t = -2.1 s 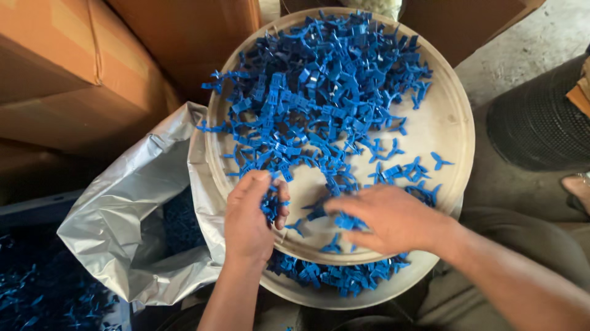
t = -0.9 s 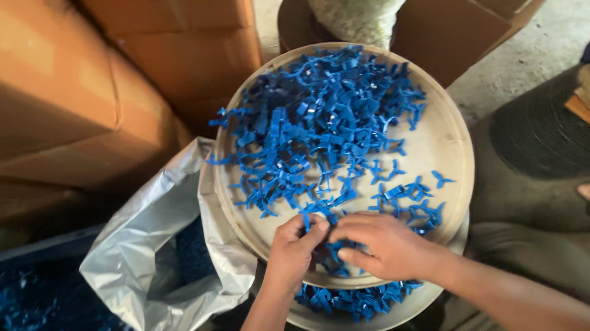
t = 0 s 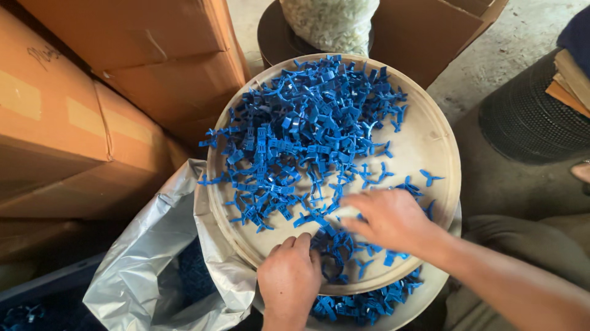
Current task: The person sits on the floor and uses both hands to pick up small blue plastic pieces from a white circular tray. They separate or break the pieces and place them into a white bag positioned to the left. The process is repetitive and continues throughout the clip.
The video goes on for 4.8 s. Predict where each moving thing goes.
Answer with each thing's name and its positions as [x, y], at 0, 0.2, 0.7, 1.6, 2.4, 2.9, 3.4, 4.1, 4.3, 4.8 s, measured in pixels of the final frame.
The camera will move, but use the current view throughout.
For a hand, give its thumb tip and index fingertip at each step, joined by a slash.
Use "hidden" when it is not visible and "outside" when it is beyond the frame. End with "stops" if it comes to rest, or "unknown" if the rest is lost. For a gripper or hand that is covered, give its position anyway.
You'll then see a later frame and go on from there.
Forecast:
handful of blue plastic pieces: [310, 247] [310, 249] [310, 249] [301, 248] [288, 253] [280, 256] [286, 255] [239, 245] [160, 264] hidden
left hand: [311, 251]/[307, 239] [311, 255]/[318, 238] [319, 248]/[310, 246] [322, 239]/[322, 242] [330, 261]/[332, 268] [275, 228]/[279, 237] [296, 233]/[297, 234] [251, 233]/[246, 232] [174, 247]/[164, 241] [237, 235]/[222, 228]
right hand: [347, 228]/[345, 208] [342, 220]/[324, 205] [341, 229]/[339, 220] [335, 234]/[334, 224] [324, 264]/[319, 249] [326, 250]/[327, 234] [328, 241]/[325, 228] [345, 287]/[347, 271] [350, 214]/[346, 209] [333, 238]/[320, 227]

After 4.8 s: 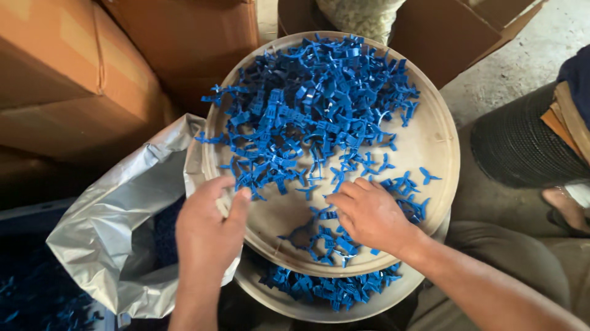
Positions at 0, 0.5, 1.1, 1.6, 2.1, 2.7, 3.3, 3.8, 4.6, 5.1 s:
handful of blue plastic pieces: hidden hidden hidden hidden [289, 208] [304, 205] [321, 201] [306, 204] [283, 208] [316, 209]
left hand: [247, 192]/[231, 182] [307, 214]/[300, 201] [313, 218]/[307, 219] [296, 205]/[292, 199] [294, 207]/[298, 209] [304, 199]/[303, 203] [325, 204]/[321, 210] [316, 200]/[310, 205] [278, 188]/[281, 187] [325, 206]/[329, 209]
right hand: [339, 216]/[329, 202] [340, 213]/[343, 210] [324, 223]/[331, 219] [329, 239]/[340, 236] [337, 194]/[341, 166] [338, 216]/[333, 206] [341, 191]/[340, 190] [335, 215]/[342, 210] [333, 225]/[323, 212] [338, 201]/[337, 201]

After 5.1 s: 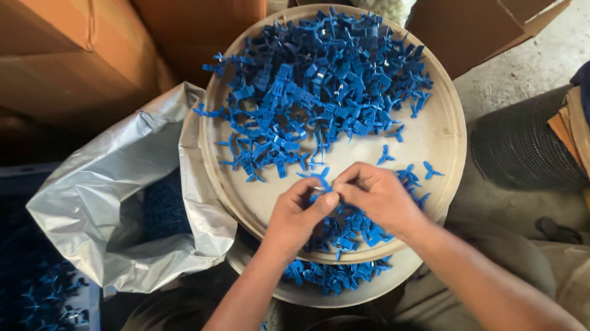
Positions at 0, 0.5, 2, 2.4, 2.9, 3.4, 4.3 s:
handful of blue plastic pieces: [315, 195] hidden [273, 203] [248, 191] [259, 200] [278, 199] [312, 196]
left hand: [325, 192]/[328, 196] [328, 205]/[323, 210] [270, 184]/[272, 191] [241, 175]/[238, 172] [255, 172]/[253, 176] [287, 175]/[281, 176] [323, 198]/[317, 208]
right hand: [339, 188]/[337, 188] [331, 203]/[335, 190] [389, 184]/[391, 168] [384, 158]/[381, 153] [318, 190]/[307, 160] [337, 194]/[325, 164] [337, 188]/[328, 164]

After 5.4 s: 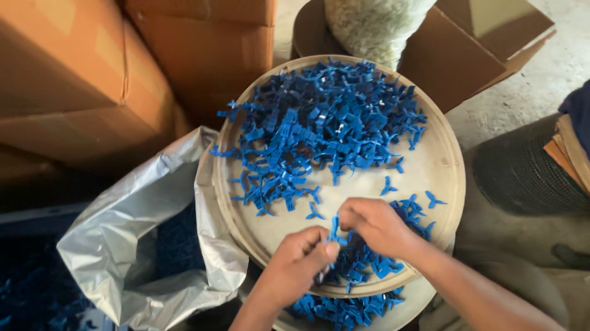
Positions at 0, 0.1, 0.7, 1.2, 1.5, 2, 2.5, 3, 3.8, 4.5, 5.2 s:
handful of blue plastic pieces: [330, 244] [321, 235] [327, 242] [161, 230] [125, 252] [151, 238] [261, 245] [283, 243] [317, 240] [302, 243] [287, 246]
blue plastic sprue with round end: [336, 225] [320, 218] [336, 222] [341, 205] [254, 230] hidden hidden hidden hidden hidden hidden
cluster of blue plastic pieces: [270, 188] [270, 188] [270, 188] [270, 188] [271, 196] [273, 210] [348, 208] [364, 220] [371, 244] [371, 244] [338, 234]
left hand: [334, 249]/[333, 255] [328, 245]/[332, 249] [328, 246]/[335, 254] [176, 239]/[160, 230] [106, 215]/[114, 215] [119, 201]/[135, 199] [256, 217]/[258, 218] [344, 247]/[339, 242] [344, 252]/[338, 239] [332, 245]/[325, 240] [285, 220]/[288, 218]
right hand: [342, 215]/[343, 224] [344, 210]/[340, 223] [347, 219]/[335, 231] [344, 211]/[333, 210] [252, 249]/[242, 224] [293, 232]/[282, 215] [372, 217]/[367, 210] [369, 218]/[367, 192] [357, 246]/[348, 228] [349, 232]/[343, 229] [349, 233]/[349, 209]

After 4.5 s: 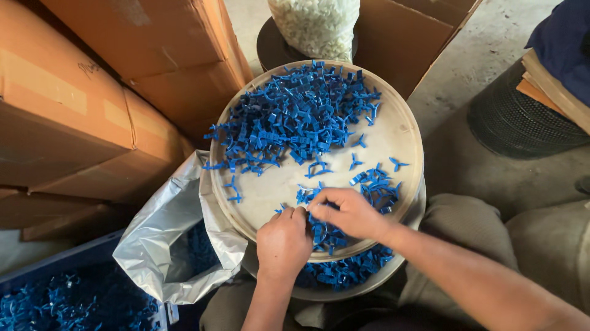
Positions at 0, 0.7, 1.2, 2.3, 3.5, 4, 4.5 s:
handful of blue plastic pieces: [283, 228] [273, 233] hidden hidden [275, 235] [300, 219] [302, 222]
cluster of blue plastic pieces: [323, 221] [313, 216] [306, 210] stops
left hand: [307, 225]/[301, 222] [267, 212]/[270, 210] [321, 229]/[304, 211] [318, 223]/[308, 213] [260, 209]/[272, 215] [314, 215]/[314, 211] [318, 216]/[316, 222]
right hand: [315, 211]/[312, 210] [322, 213]/[319, 194] [324, 207]/[321, 195] [336, 213]/[339, 210] [322, 214]/[321, 207] [320, 225]/[315, 211] [324, 233]/[326, 224]

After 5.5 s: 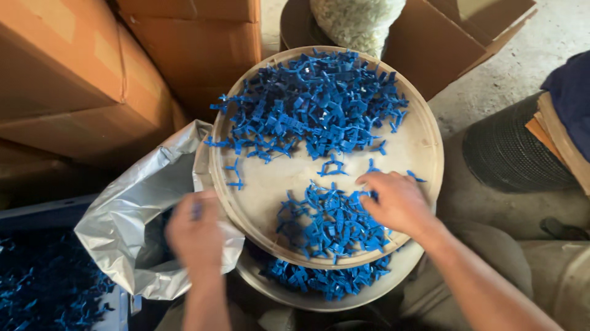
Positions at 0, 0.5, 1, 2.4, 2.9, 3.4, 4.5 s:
left hand: [213, 196]/[217, 204] [238, 202]/[219, 195] [331, 221]/[331, 233] [307, 219]/[308, 220] [319, 222]/[320, 223] [325, 219]/[320, 229] [316, 211]/[317, 211]
right hand: [362, 200]/[362, 185] [339, 217]/[341, 207] [336, 241]/[336, 231] [332, 208]/[330, 201] [329, 234]/[325, 216] [329, 240]/[322, 220] [338, 218]/[333, 209]

